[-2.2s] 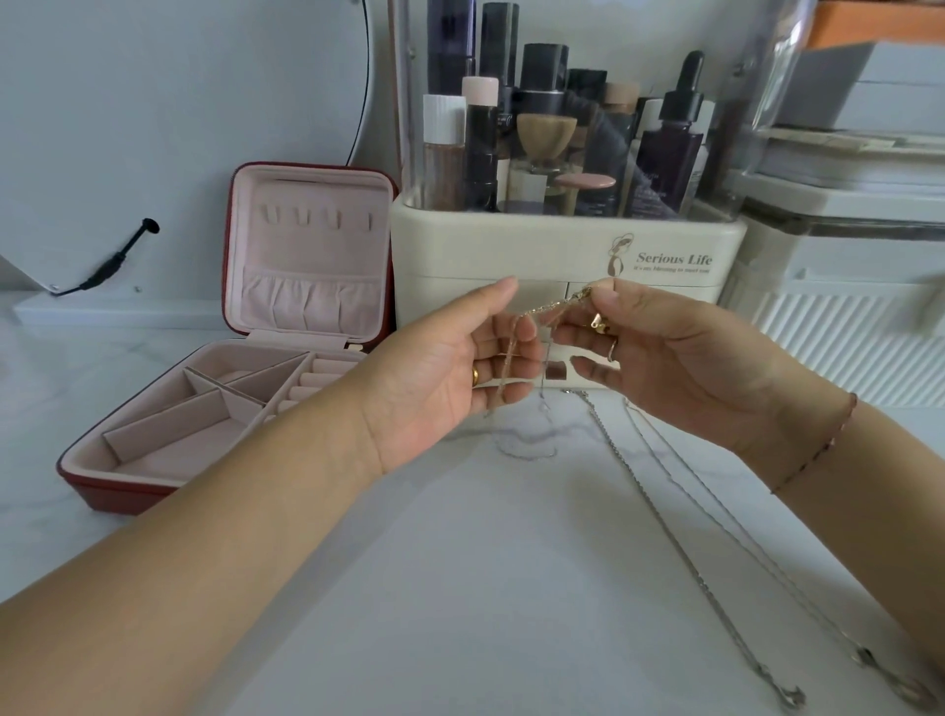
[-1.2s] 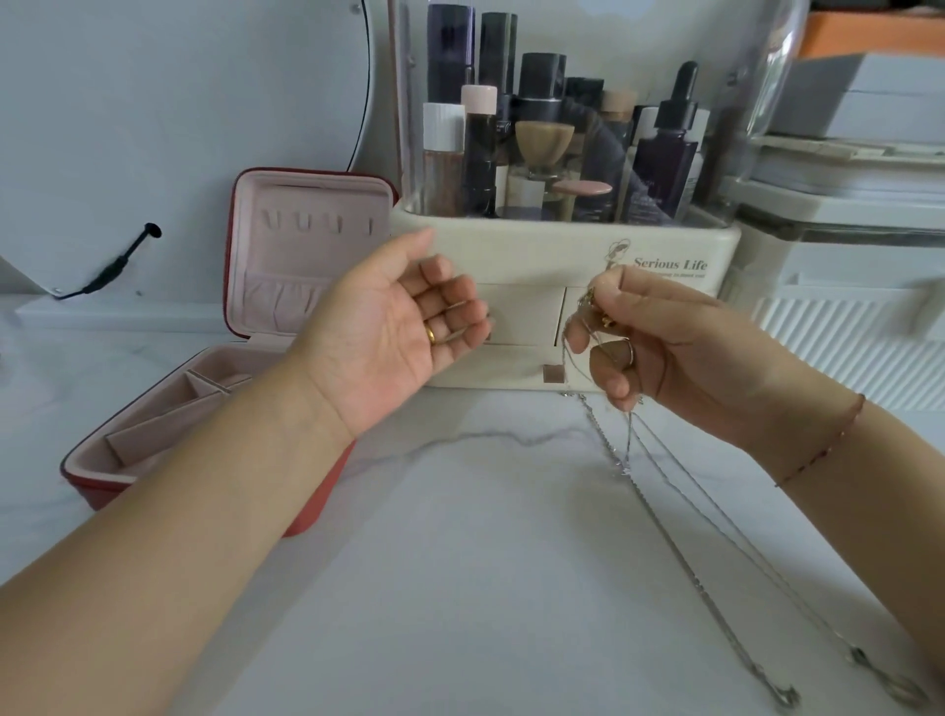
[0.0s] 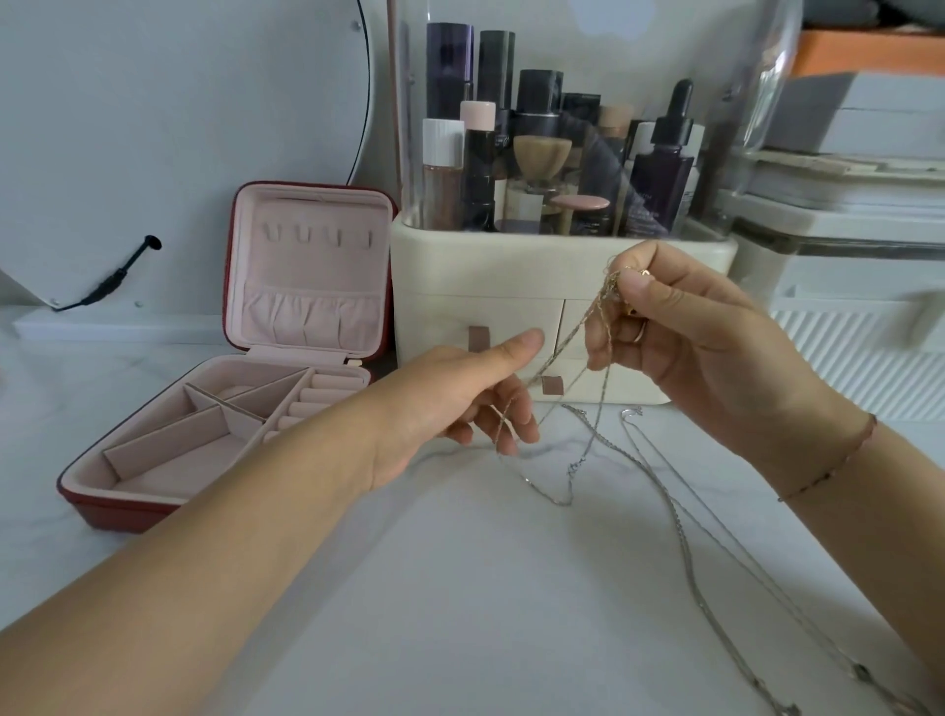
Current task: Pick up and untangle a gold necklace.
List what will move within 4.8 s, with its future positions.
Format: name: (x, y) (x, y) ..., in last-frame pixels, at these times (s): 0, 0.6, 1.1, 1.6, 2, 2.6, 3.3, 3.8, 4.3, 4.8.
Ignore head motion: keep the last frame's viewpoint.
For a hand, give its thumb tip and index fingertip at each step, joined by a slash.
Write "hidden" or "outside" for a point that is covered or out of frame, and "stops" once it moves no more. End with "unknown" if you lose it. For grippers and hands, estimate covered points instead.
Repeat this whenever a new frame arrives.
tangled gold and silver necklaces: (591, 317) (564, 348) (553, 356) (556, 363) (547, 363) (544, 345) (578, 311) (597, 312) (604, 305) (618, 288)
left hand: (547, 337)/(527, 416) (554, 342)/(564, 330) (547, 353)/(556, 340) (544, 359)/(558, 375) (543, 364)/(543, 365) (528, 345)/(533, 360) (426, 255)/(437, 260) (519, 412)/(518, 401) (491, 449)/(506, 435) (437, 399)/(451, 385)
right hand: (620, 280)/(622, 300) (582, 322)/(587, 332) (565, 345)/(573, 353) (569, 340)/(568, 348) (571, 337)/(578, 347) (569, 332)/(599, 353) (605, 316)/(623, 330) (623, 284)/(628, 299) (632, 277)/(625, 287) (663, 248)/(656, 261)

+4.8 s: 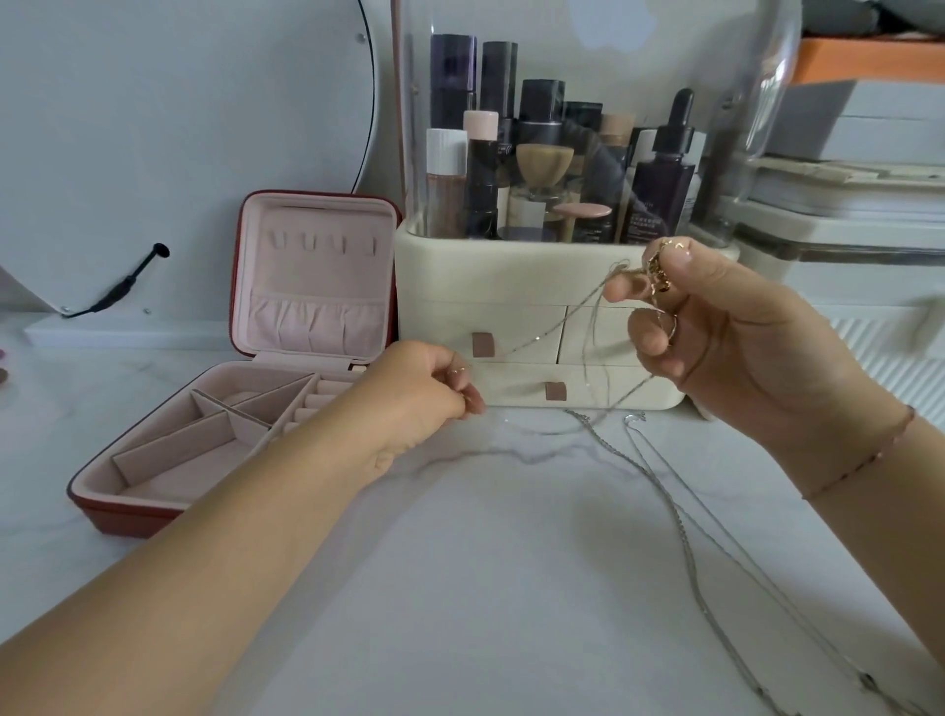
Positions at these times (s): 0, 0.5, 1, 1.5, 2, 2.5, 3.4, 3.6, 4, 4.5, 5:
tangled gold and silver necklaces: (620, 295) (582, 352) (567, 380) (551, 373) (556, 375) (556, 377) (540, 380) (539, 380) (543, 395) (548, 382) (544, 376)
left hand: (441, 405)/(454, 391) (439, 386)/(476, 370) (567, 381)/(572, 374) (540, 369)/(546, 376) (549, 360)/(562, 374) (549, 373)/(561, 367) (537, 375)/(540, 377) (530, 381)/(538, 377) (539, 368)/(548, 389) (534, 357)/(540, 377) (530, 339)/(540, 353)
right hand: (664, 256)/(657, 269) (581, 332)/(574, 340) (570, 360)/(555, 365) (559, 362)/(569, 363) (566, 362)/(568, 367) (564, 362)/(567, 361) (555, 372)/(554, 373) (556, 366)/(562, 369) (549, 391)/(555, 377) (560, 347)/(555, 363) (557, 373)/(576, 364)

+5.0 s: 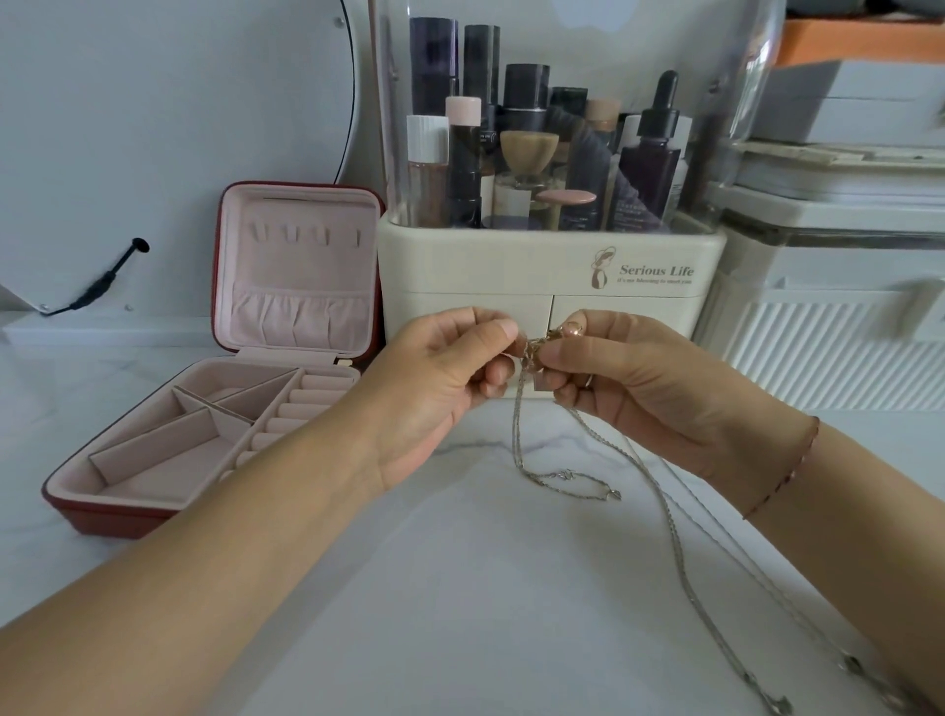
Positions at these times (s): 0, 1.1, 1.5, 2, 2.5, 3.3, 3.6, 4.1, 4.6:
tangled gold and silver necklaces: (529, 366) (585, 321) (587, 321) (600, 347) (604, 354) (535, 391) (523, 397) (552, 384) (584, 372)
left hand: (515, 329)/(525, 343) (425, 313)/(458, 324) (453, 314)/(460, 298) (545, 418)/(549, 404) (556, 398)/(563, 405) (524, 365)/(530, 378) (528, 346)/(530, 382) (551, 409)/(552, 397) (517, 339)/(528, 340)
right hand: (542, 362)/(561, 353) (605, 291)/(621, 290) (608, 275)/(609, 284) (609, 270)/(607, 272) (612, 269)/(604, 272) (519, 397)/(526, 389) (520, 390)/(526, 383) (568, 305)/(594, 321) (604, 295)/(599, 299)

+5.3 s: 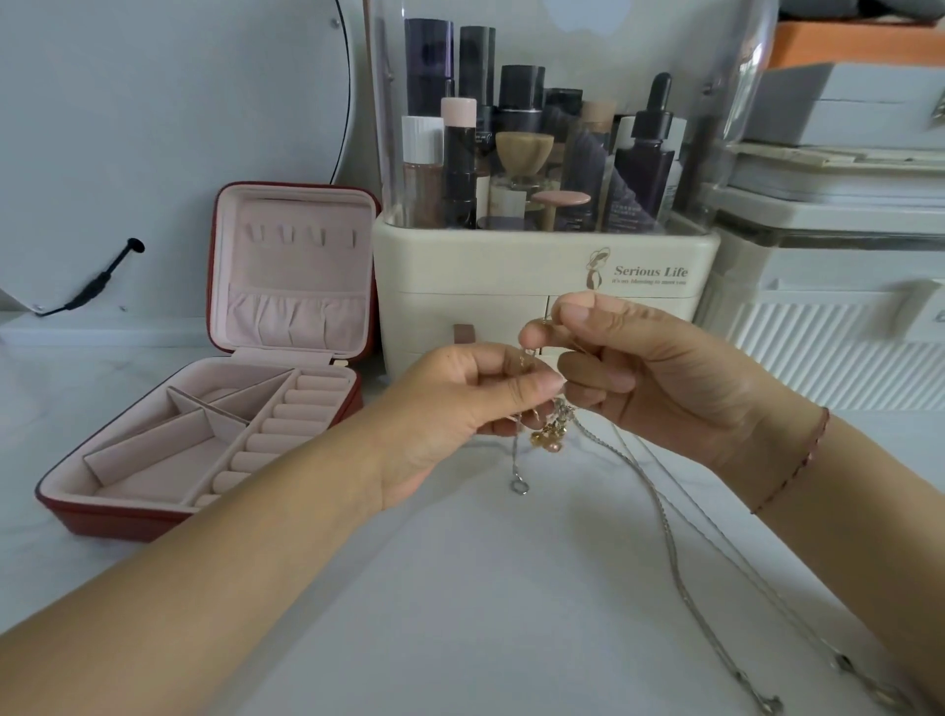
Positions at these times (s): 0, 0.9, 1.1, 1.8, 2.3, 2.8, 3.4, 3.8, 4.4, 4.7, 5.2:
tangled gold and silver necklaces: (549, 413) (479, 424) (478, 425) (514, 424) (511, 453) (582, 412) (533, 471) (522, 486) (536, 458) (533, 400) (540, 350)
left hand: (561, 384)/(563, 390) (535, 316)/(548, 338) (547, 332)/(541, 342) (496, 313)/(501, 340) (493, 284)/(494, 323) (533, 362)/(513, 372) (514, 395)/(501, 415) (481, 399)/(483, 405) (553, 467)/(538, 461) (523, 393)/(540, 399) (515, 364)/(530, 368)
right hand: (557, 314)/(568, 325) (515, 393)/(500, 375) (491, 404)/(493, 392) (544, 335)/(548, 351) (531, 376)/(508, 388) (584, 309)/(562, 324) (567, 344)/(523, 325) (530, 470)/(518, 443) (542, 446)/(539, 444) (561, 379)/(548, 377) (561, 327)/(552, 335)

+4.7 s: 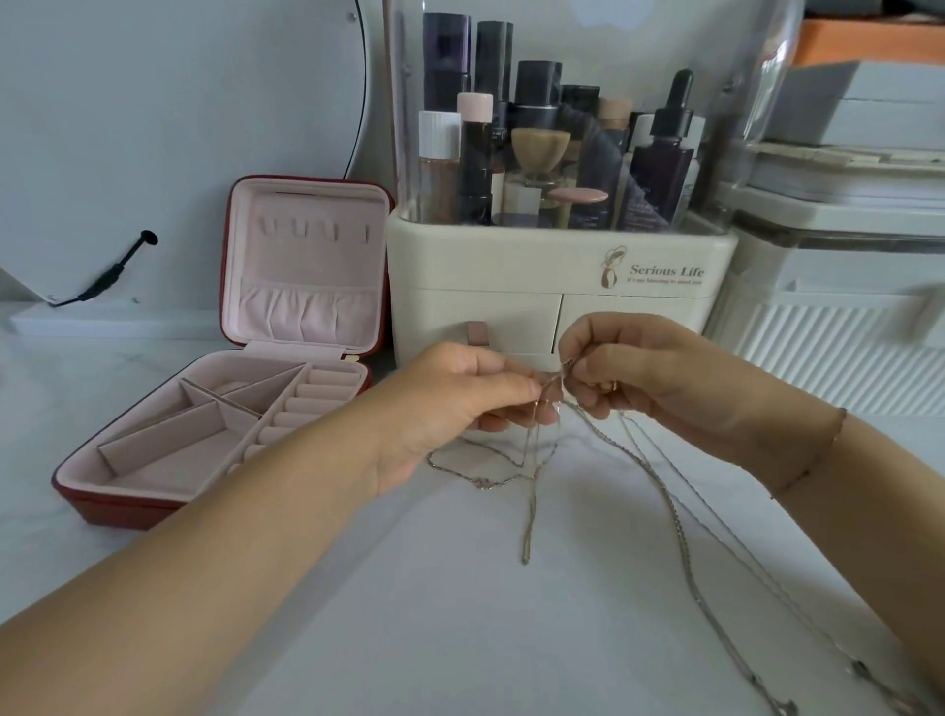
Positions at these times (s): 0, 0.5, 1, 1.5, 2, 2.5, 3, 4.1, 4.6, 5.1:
tangled gold and silver necklaces: (546, 399) (555, 348) (585, 310) (596, 295) (592, 293) (572, 331) (555, 378) (591, 324) (590, 337) (587, 336)
left hand: (536, 391)/(553, 398) (528, 362)/(544, 366) (478, 335)/(484, 347) (438, 277)/(451, 280) (437, 281)/(446, 284) (455, 248)/(479, 238) (462, 242)/(494, 235) (519, 340)/(518, 324) (512, 342)/(517, 326) (513, 333)/(501, 347)
right hand: (575, 378)/(561, 375) (577, 325)/(567, 333) (615, 268)/(614, 302) (643, 249)/(627, 274) (643, 252)/(637, 278) (607, 277)/(588, 308) (551, 346)/(545, 379) (616, 270)/(607, 303) (604, 284)/(620, 318) (591, 303)/(601, 320)

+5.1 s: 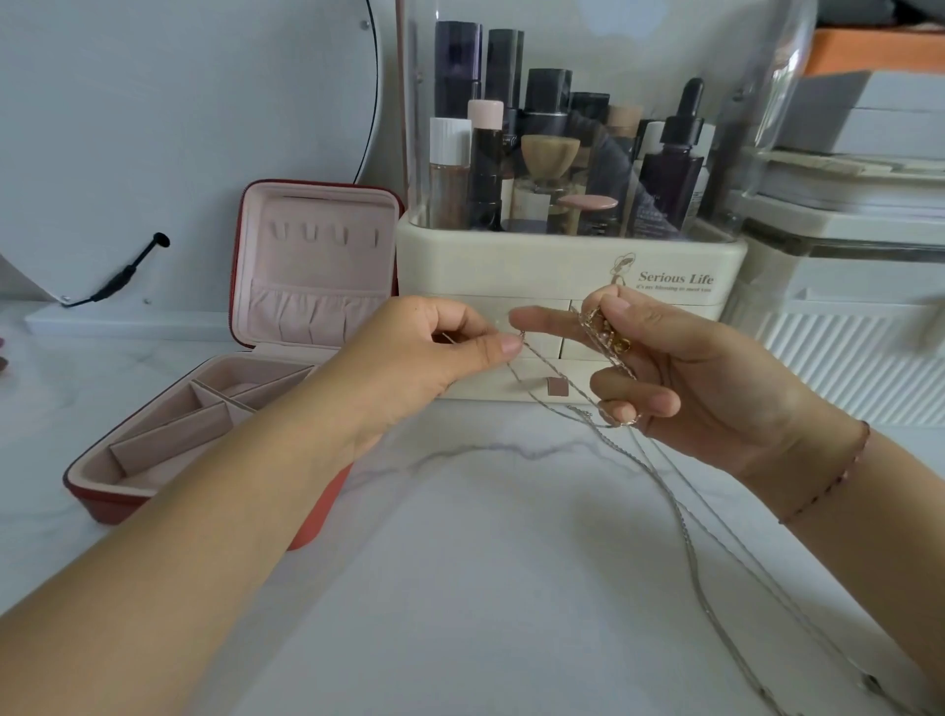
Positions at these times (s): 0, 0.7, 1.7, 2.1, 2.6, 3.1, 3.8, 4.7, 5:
tangled gold and silver necklaces: (595, 343) (587, 348) (601, 334) (613, 304) (603, 304) (595, 304) (602, 304) (600, 324) (602, 317)
left hand: (521, 338)/(509, 352) (513, 351)/(511, 365) (504, 280)/(485, 333) (510, 299)/(487, 349) (518, 354)/(516, 350) (436, 280)/(410, 307) (512, 370)/(510, 350) (506, 298)/(504, 368) (549, 365)/(498, 428)
right hand: (599, 310)/(609, 327) (605, 322)/(596, 331) (651, 277)/(658, 302) (686, 252)/(690, 275) (628, 267)/(597, 286) (614, 275)/(591, 291) (670, 252)/(655, 276) (641, 271)/(625, 291) (649, 267)/(629, 280)

